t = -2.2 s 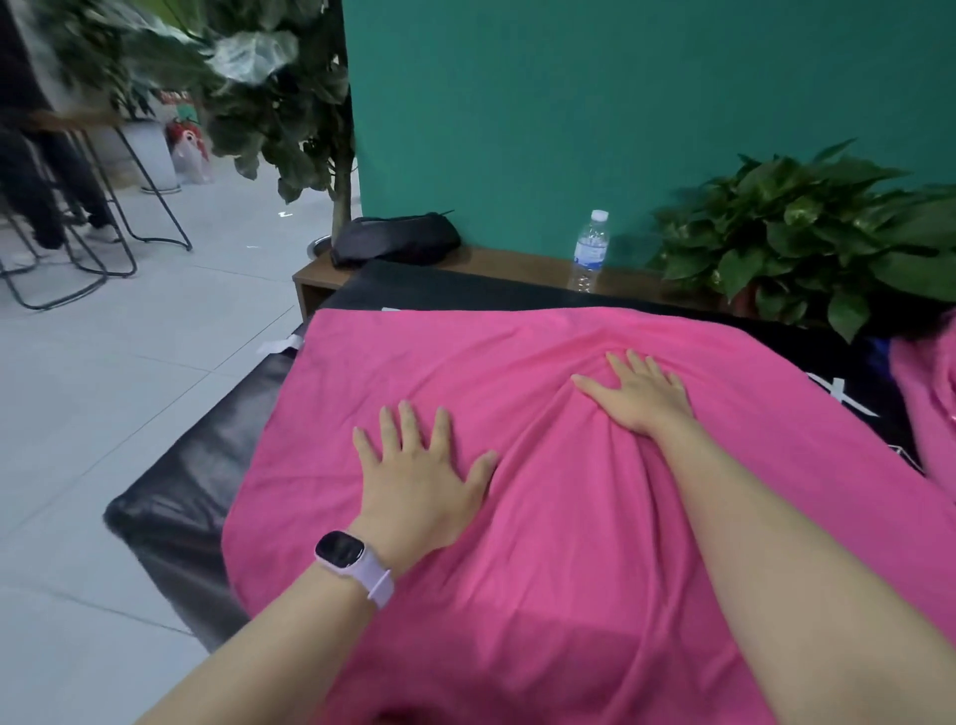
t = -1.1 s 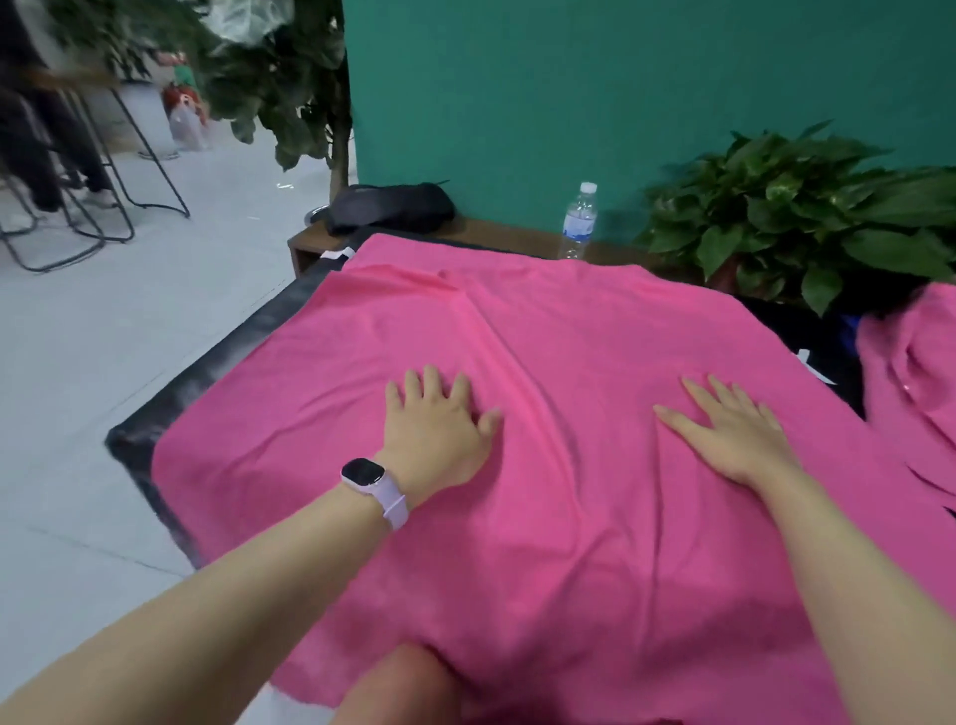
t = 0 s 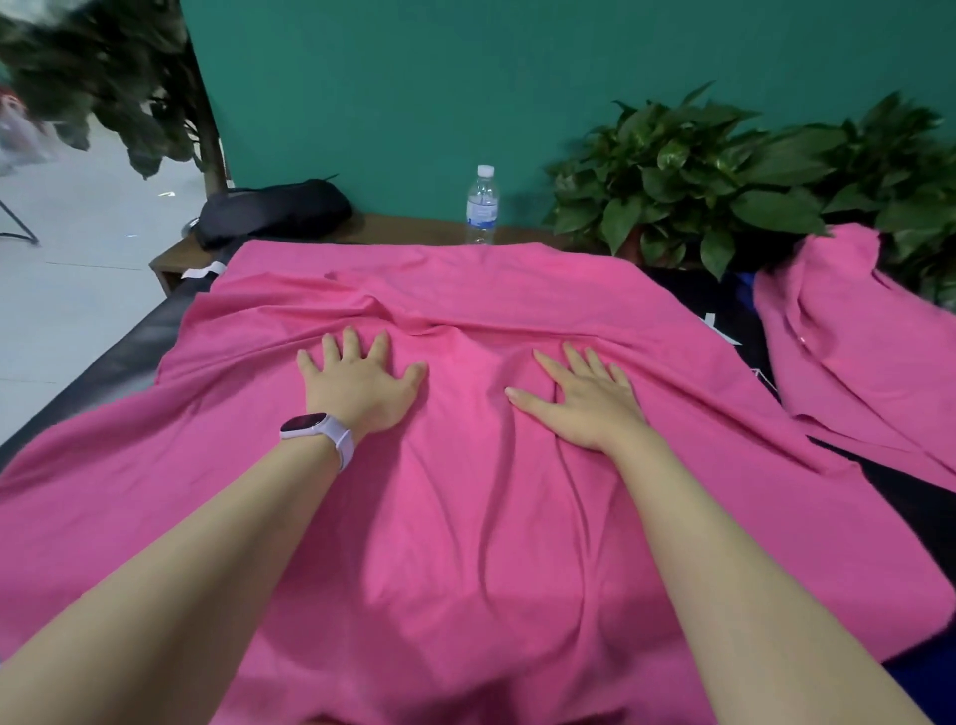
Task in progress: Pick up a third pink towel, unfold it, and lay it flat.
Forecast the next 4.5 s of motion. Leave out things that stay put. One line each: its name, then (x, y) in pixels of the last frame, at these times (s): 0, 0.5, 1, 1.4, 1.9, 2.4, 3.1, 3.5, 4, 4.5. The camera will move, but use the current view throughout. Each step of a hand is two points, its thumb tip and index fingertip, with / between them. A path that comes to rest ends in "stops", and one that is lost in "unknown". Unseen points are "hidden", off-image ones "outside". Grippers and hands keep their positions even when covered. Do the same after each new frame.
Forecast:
large pink towel: (471, 441) (477, 385) (473, 373) (460, 438) (462, 504) (453, 449) (461, 375) (463, 354) (462, 375) (456, 428)
left hand: (420, 363)/(382, 333) (431, 308)/(401, 284) (405, 291)/(394, 293) (364, 385)/(354, 365) (365, 471)/(334, 418) (378, 398)/(353, 357) (400, 314)/(380, 285) (405, 284)/(387, 264) (399, 309)/(371, 284) (368, 387)/(344, 354)
right hand: (511, 392)/(537, 350) (514, 329)/(538, 303) (534, 310)/(553, 307) (541, 380)/(561, 354) (544, 477)/(575, 427) (537, 407)/(566, 371) (520, 321)/(542, 297) (515, 291)/(536, 274) (517, 319)/(539, 296) (538, 394)/(554, 365)

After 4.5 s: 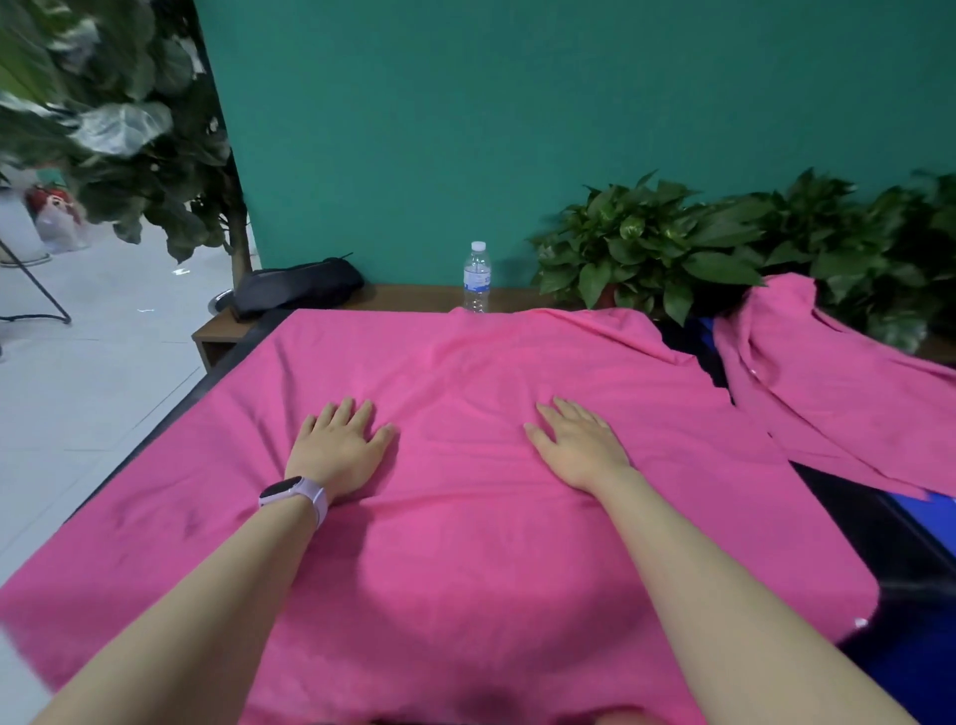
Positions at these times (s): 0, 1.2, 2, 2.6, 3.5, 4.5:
large pink towel: (463, 456) (482, 427) (485, 375) (485, 391) (458, 470) (477, 399)
left hand: (390, 423)/(368, 399) (452, 387)/(425, 363) (460, 328)/(437, 313) (431, 328)/(422, 337) (383, 501)/(356, 463) (431, 374)/(406, 351)
right hand: (529, 424)/(542, 401) (529, 384)/(553, 361) (518, 324)/(538, 310) (535, 326)/(547, 331) (546, 499)/(581, 462) (536, 371)/(557, 352)

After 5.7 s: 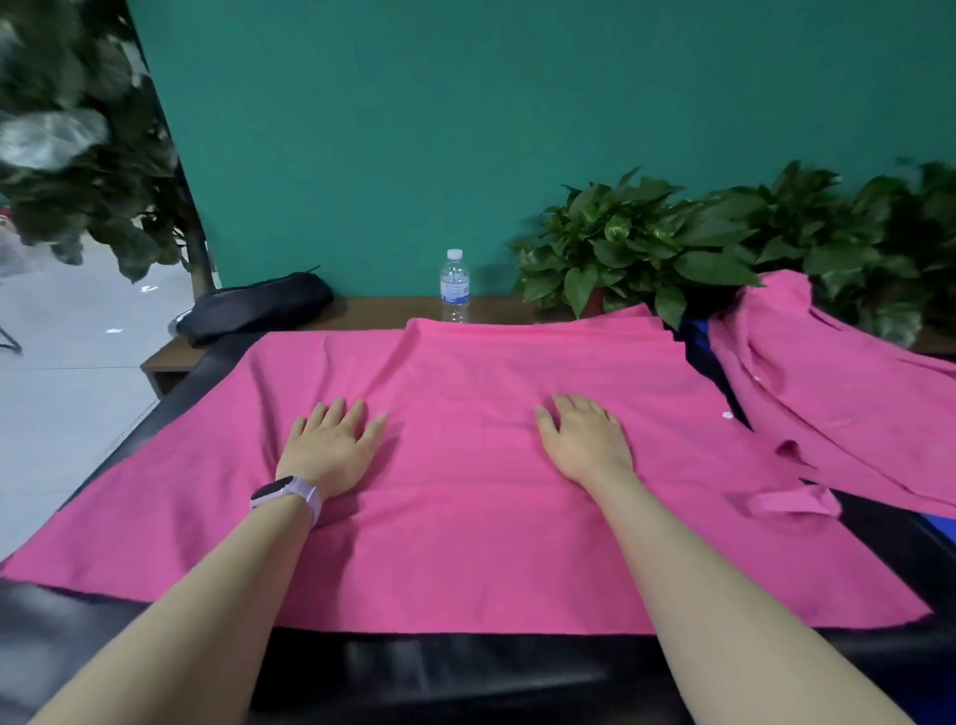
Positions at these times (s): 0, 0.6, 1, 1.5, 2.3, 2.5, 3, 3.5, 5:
large pink towel: (456, 448) (458, 500) (488, 514) (435, 498) (399, 463) (427, 476) (394, 491) (415, 520) (471, 451)
left hand: (381, 418)/(359, 399) (616, 592)/(579, 515) (639, 621)/(596, 530) (486, 531)/(461, 480) (424, 505)/(448, 474) (244, 491)/(252, 453) (141, 612)/(109, 554) outside (442, 465)/(426, 432)
right hand: (541, 409)/(558, 397) (834, 599)/(898, 584) (898, 668)/(892, 672) (747, 388)/(740, 399) (432, 440)/(430, 436) (344, 508)/(364, 469) (307, 572)/(320, 507) (303, 611)/(324, 539) (545, 507)/(553, 464)

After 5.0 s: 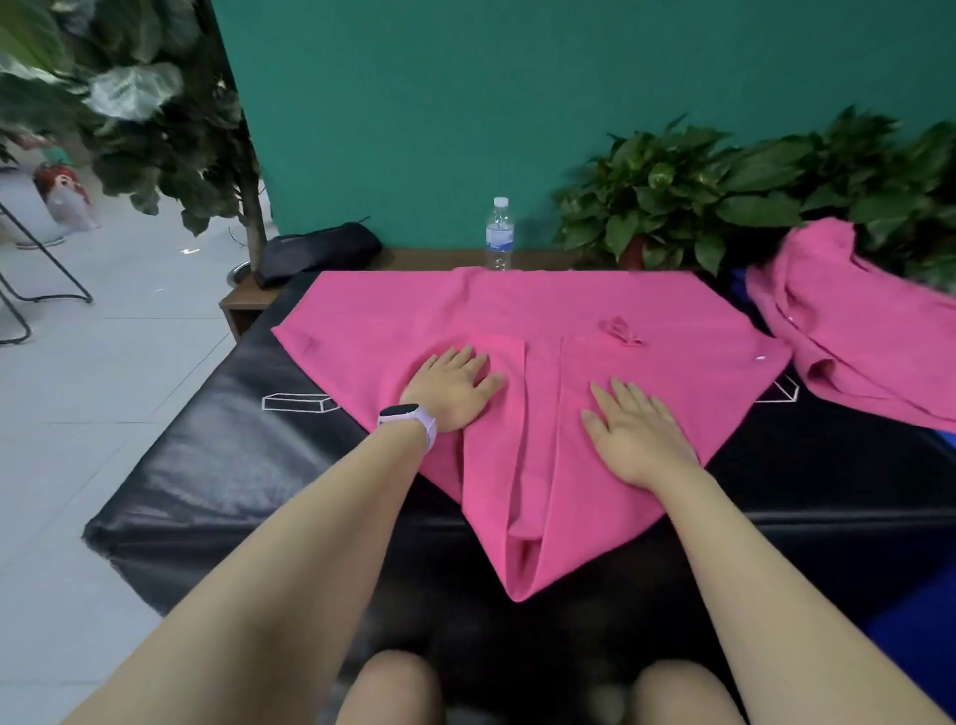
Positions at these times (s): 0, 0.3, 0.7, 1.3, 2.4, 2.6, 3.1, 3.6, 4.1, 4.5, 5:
large pink towel: (523, 366) (518, 398) (518, 409) (519, 410) (491, 393) (488, 408) (488, 428) (513, 419) (507, 407) (505, 399) (515, 436)
left hand: (497, 376)/(480, 353) (496, 434)/(472, 394) (468, 413)/(459, 401) (380, 298)/(377, 306) (381, 355)/(370, 367) (376, 371)/(366, 381) (357, 401)/(347, 414) (453, 275)/(439, 294) (462, 336)/(455, 349) (450, 335)/(448, 346) (466, 380)/(449, 396)
right hand: (588, 410)/(595, 380) (598, 470)/(602, 428) (613, 409)/(603, 382) (598, 411)/(595, 407) (561, 349)/(569, 354) (567, 361)/(573, 370) (579, 391)/(586, 405) (563, 397)/(580, 416) (580, 301)/(585, 310) (568, 325)/(573, 332) (583, 370)/(592, 383)

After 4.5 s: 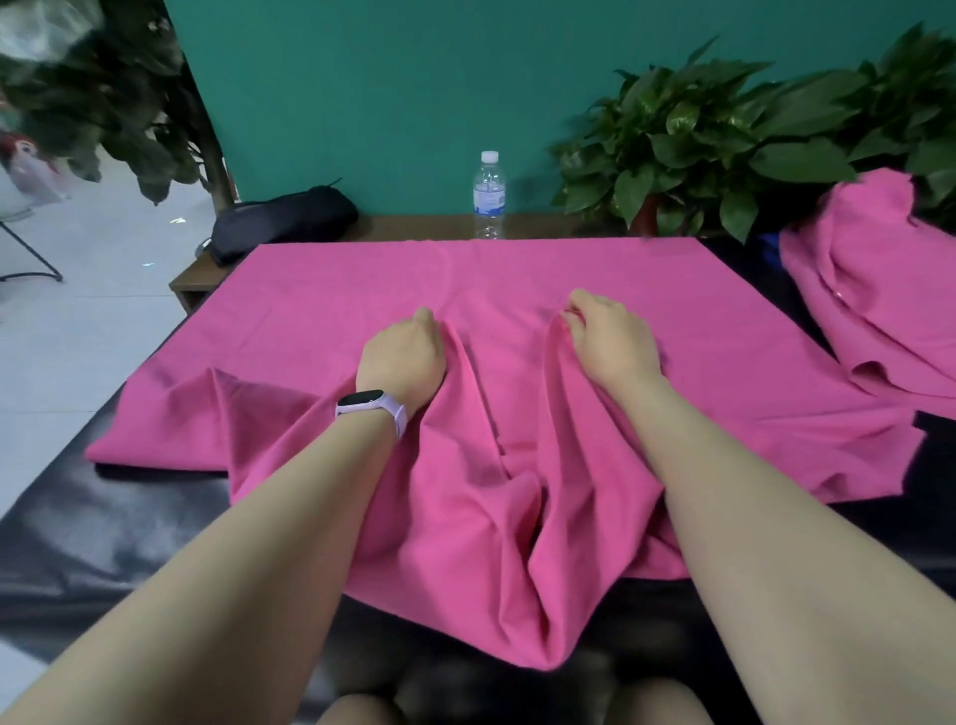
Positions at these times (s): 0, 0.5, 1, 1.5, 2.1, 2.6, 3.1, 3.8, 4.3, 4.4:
large pink towel: (493, 404) (504, 458) (506, 491) (523, 471) (509, 430) (498, 424) (506, 489) (501, 491) (490, 453) (491, 450)
left hand: (424, 327)/(422, 340) (440, 389)/(419, 410) (415, 461)/(405, 472) (395, 268)/(384, 281) (433, 336)/(422, 350) (426, 345)/(421, 357) (421, 425)/(406, 436) (341, 308)/(344, 315) (400, 329)/(399, 338) (397, 327)/(397, 339)
right hand: (570, 311)/(576, 319) (589, 373)/(600, 388) (605, 439)/(623, 436) (603, 449)/(622, 443) (588, 265)/(602, 270) (571, 338)/(573, 334) (581, 419)/(588, 422) (550, 434)/(571, 452) (533, 403)/(563, 419) (526, 315)/(555, 334)

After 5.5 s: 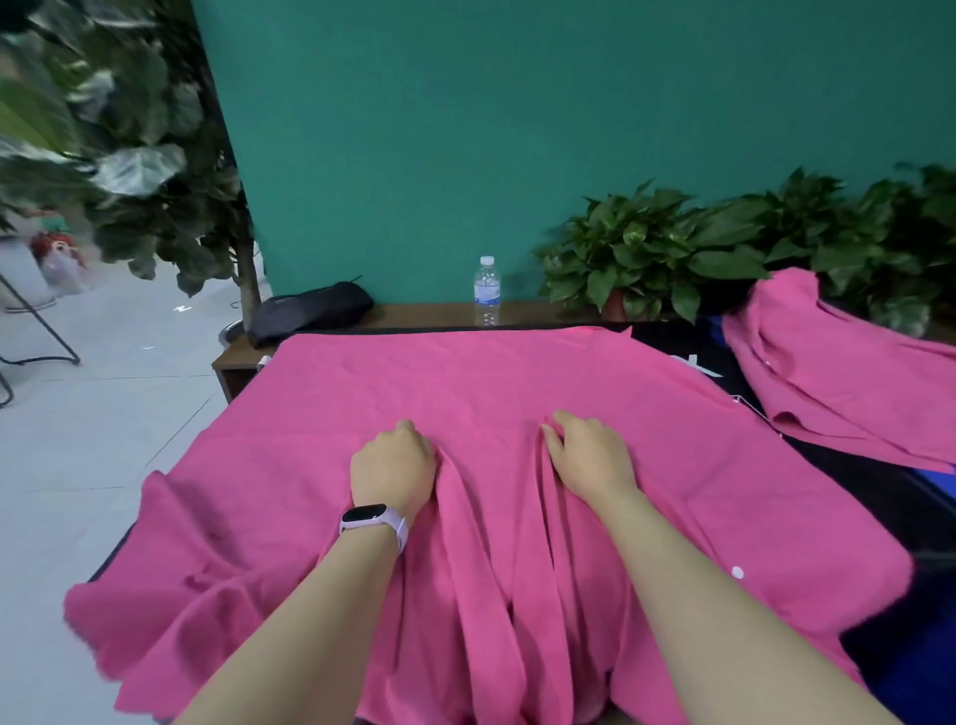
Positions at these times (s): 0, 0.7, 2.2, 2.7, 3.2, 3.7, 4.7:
large pink towel: (493, 508) (503, 526) (477, 475) (488, 526) (498, 558) (506, 553) (491, 528)
left hand: (408, 439)/(406, 450) (413, 297)/(403, 320) (406, 391)/(405, 403) (397, 447)/(396, 450) (385, 465)/(389, 465) (412, 310)/(404, 327) (421, 379)/(419, 390)
right hand: (550, 423)/(558, 435) (559, 437)/(567, 442) (523, 372)/(532, 381) (540, 423)/(549, 436) (547, 447)/(558, 455) (556, 442)/(565, 446) (556, 374)/(560, 385)

